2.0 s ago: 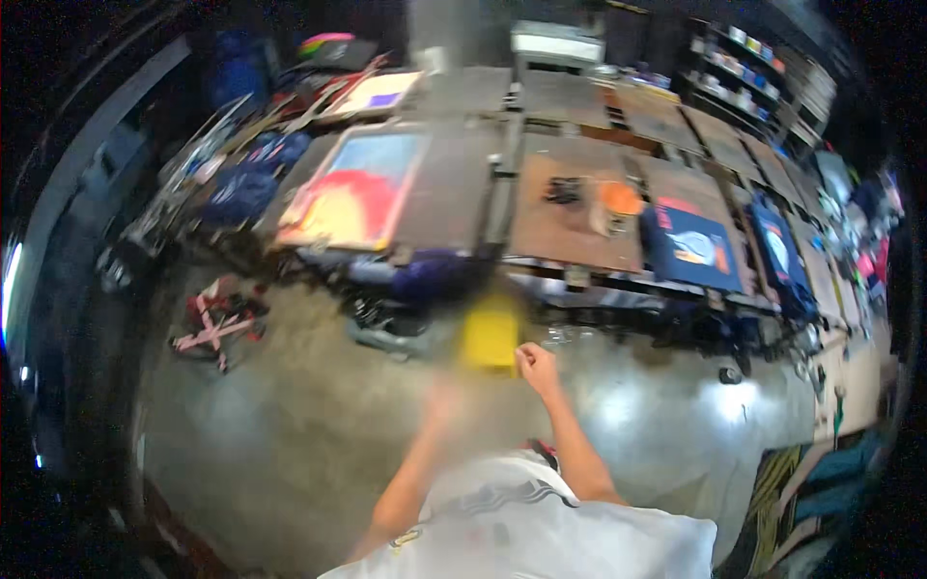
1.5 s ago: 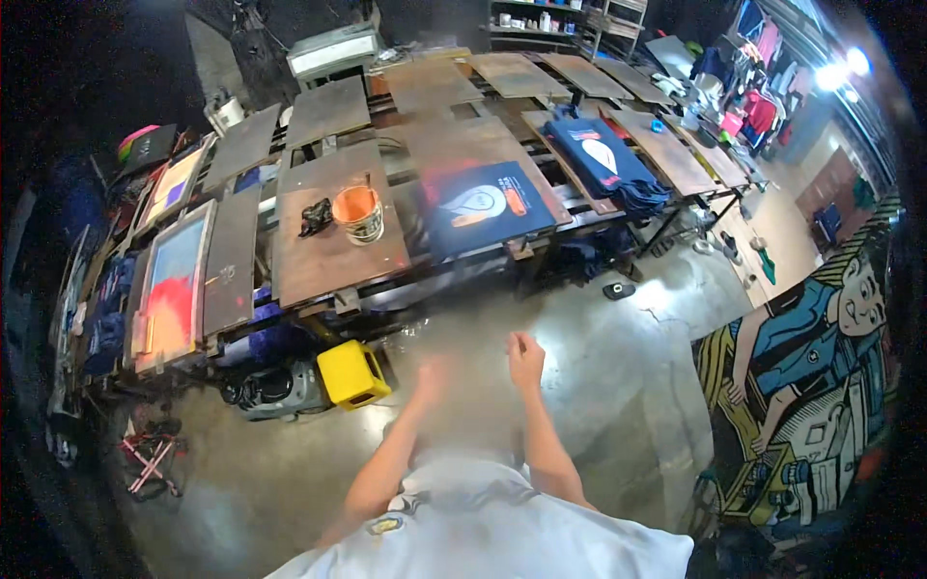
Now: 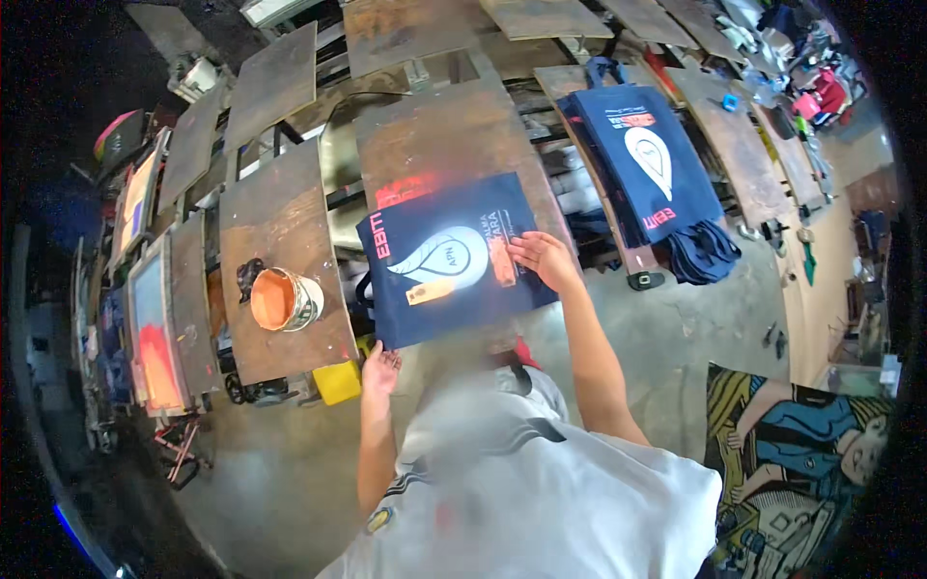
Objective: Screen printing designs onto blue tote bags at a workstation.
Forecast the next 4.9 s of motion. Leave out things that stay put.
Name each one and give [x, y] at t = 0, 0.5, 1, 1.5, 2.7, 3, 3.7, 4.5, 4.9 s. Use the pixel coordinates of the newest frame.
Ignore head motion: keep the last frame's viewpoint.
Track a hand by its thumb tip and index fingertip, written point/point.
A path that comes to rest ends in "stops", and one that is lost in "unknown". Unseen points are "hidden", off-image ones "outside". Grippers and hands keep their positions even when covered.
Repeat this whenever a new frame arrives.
navy tote bag with white and orange print: [452, 258] [459, 248] [495, 233] [514, 224] [480, 322] [391, 454] [319, 556] [258, 571] [213, 537]
left hand: [378, 341]/[384, 344] [387, 309]/[387, 313] [529, 280]/[522, 272] [555, 288]/[543, 261] [443, 360]/[438, 348] [382, 455]/[380, 440] [331, 534]/[332, 525] [273, 570]/[269, 564] [228, 565]/[231, 561]
right hand: [530, 239]/[525, 235] [526, 237]/[519, 240] [521, 257]/[522, 263] [552, 239]/[557, 242] [422, 280]/[430, 283] [325, 466]/[290, 442] [311, 550]/[277, 551] [222, 527]/[217, 524] [176, 474]/[174, 470]

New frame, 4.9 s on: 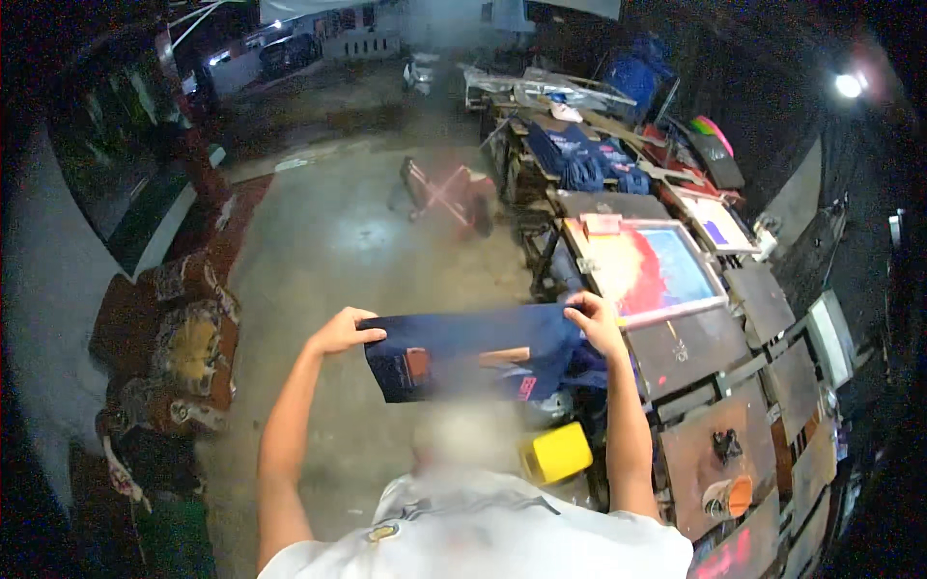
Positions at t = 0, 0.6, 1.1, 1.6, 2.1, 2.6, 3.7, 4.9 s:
navy tote bag with white and orange print: [471, 355] [463, 287] [456, 209] [460, 191] [473, 157] [491, 151] [578, 135] [573, 150]
left hand: [384, 334]/[385, 335] [399, 241]/[401, 251] [395, 161]/[403, 168] [414, 154]/[413, 152] [429, 138]/[428, 141] [448, 136]/[455, 138] [554, 104]/[554, 106] [561, 147]/[571, 145]
right hand: [565, 313]/[566, 308] [542, 282]/[547, 276] [524, 209]/[522, 206] [525, 191]/[525, 190] [527, 157]/[529, 157] [538, 133]/[540, 140] [627, 168]/[631, 175] [607, 173]/[612, 173]

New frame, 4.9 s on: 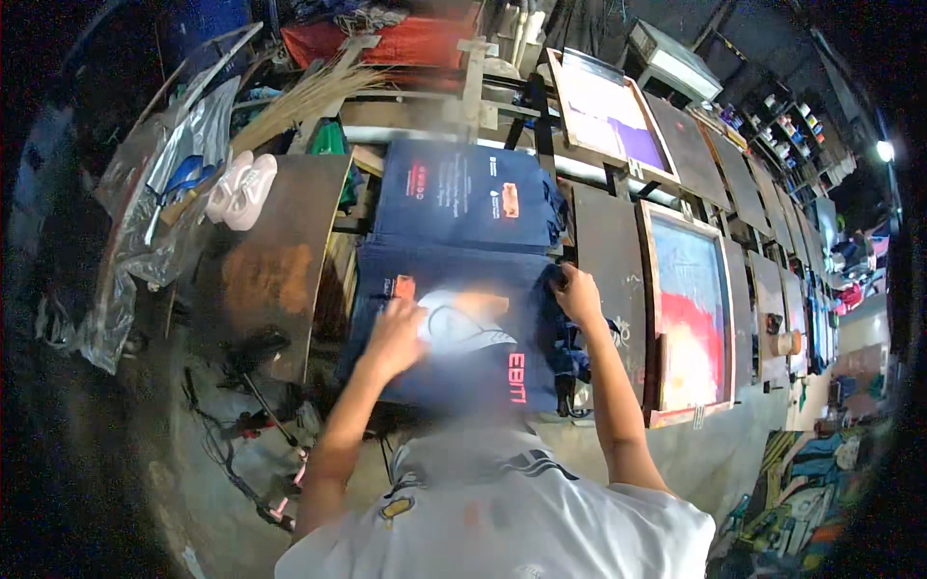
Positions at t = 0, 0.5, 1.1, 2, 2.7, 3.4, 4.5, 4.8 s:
left hand: [429, 345]/[425, 312] [451, 364]/[450, 318] [444, 362]/[444, 315] [457, 361]/[457, 315] [484, 372]/[477, 344] [480, 379]/[474, 342] [496, 383]/[495, 344] [516, 395]/[513, 353]
right hand: [553, 284]/[563, 275] [519, 345]/[525, 285] [544, 322]/[557, 297] [588, 318]/[570, 305] [443, 271]/[453, 240] [428, 246]/[446, 240] [585, 293]/[600, 277] [564, 337]/[572, 321]

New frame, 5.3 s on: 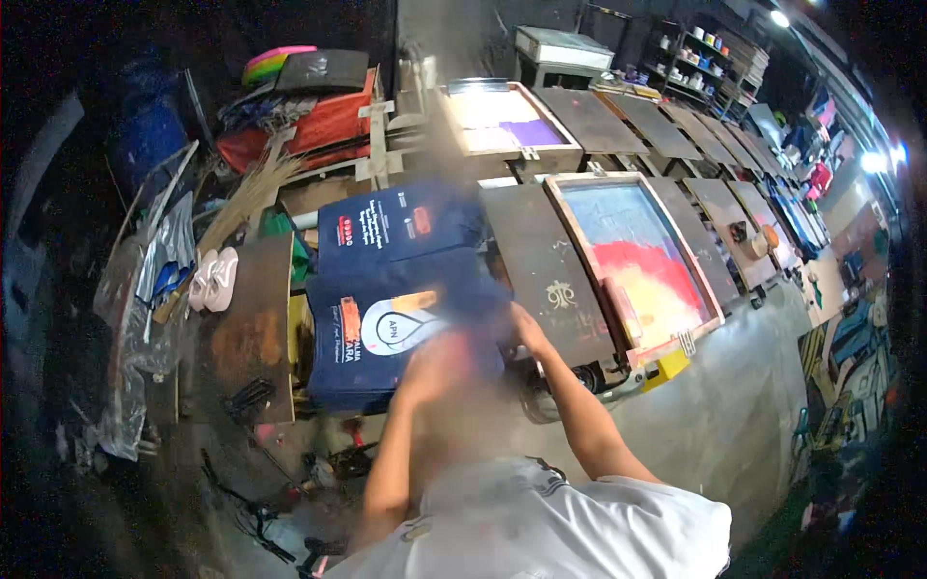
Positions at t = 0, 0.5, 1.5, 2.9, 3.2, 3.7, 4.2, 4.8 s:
left hand: [469, 370]/[459, 337] [529, 382]/[533, 375] [756, 443]/[753, 446] [833, 389]/[829, 390] [829, 416]/[823, 420] [839, 416]/[836, 424] unknown
right hand: [512, 306]/[509, 303] [630, 378]/[618, 371] [753, 440]/[757, 442] [828, 396]/[833, 396] [826, 425]/[829, 430] unknown

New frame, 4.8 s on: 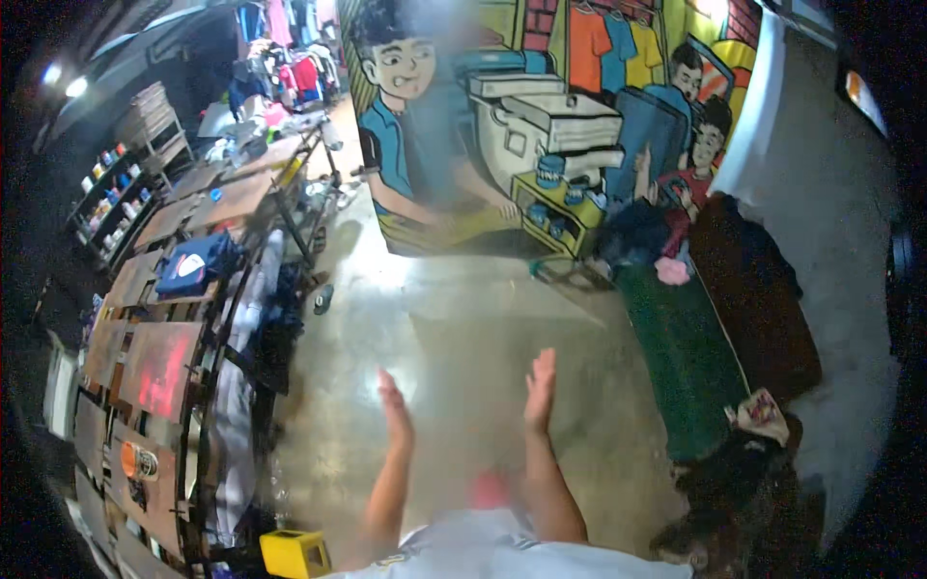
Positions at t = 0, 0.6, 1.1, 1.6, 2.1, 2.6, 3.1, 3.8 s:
right hand: [554, 371]/[553, 351] [468, 281]/[462, 272] [352, 337]/[342, 326] [315, 261]/[315, 251] [304, 227]/[297, 221] [274, 238]/[271, 243] [252, 212]/[253, 220] [228, 227]/[229, 232]

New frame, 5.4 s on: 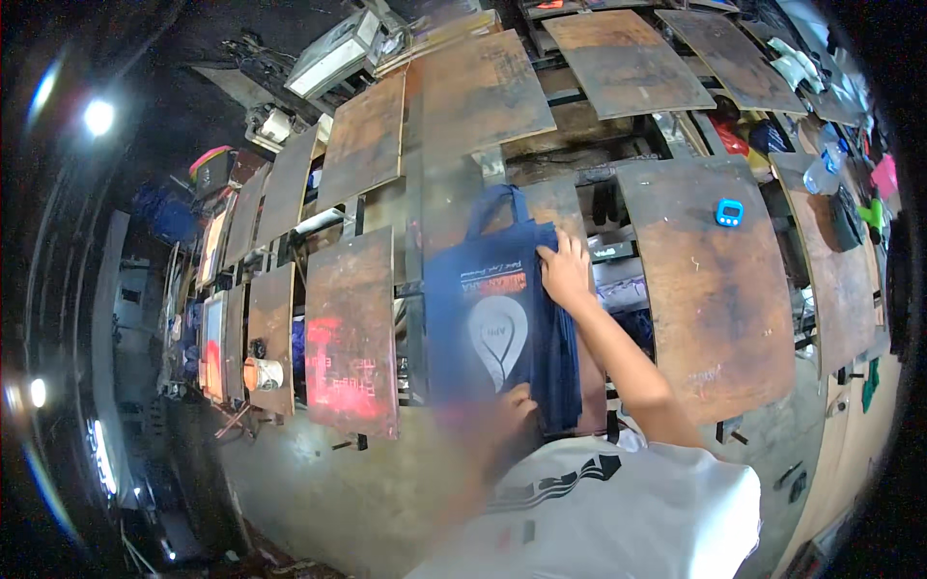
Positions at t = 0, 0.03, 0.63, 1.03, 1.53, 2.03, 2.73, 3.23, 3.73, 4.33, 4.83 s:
navy tote bag with white logo: [490, 330] [489, 329] [491, 335] [475, 350] [464, 413] [417, 424] [384, 434] [382, 448] [438, 441] [495, 422] [477, 426]
left hand: [532, 400]/[532, 403] [533, 402]/[534, 405] [536, 397]/[535, 394] [511, 376]/[502, 365] [449, 395]/[449, 387] [442, 422]/[441, 416] [399, 420]/[407, 405] [403, 424]/[413, 416] [456, 429]/[469, 410] [542, 427]/[533, 413] [530, 436]/[524, 438]
right hand: [545, 266]/[542, 252] [543, 257]/[539, 243] [526, 245]/[526, 238] [484, 314]/[483, 288] [467, 383]/[469, 372] [454, 404]/[452, 390] [405, 435]/[404, 418] [405, 441]/[409, 440] [484, 433]/[484, 429] [551, 419]/[551, 416] [533, 419]/[535, 419]

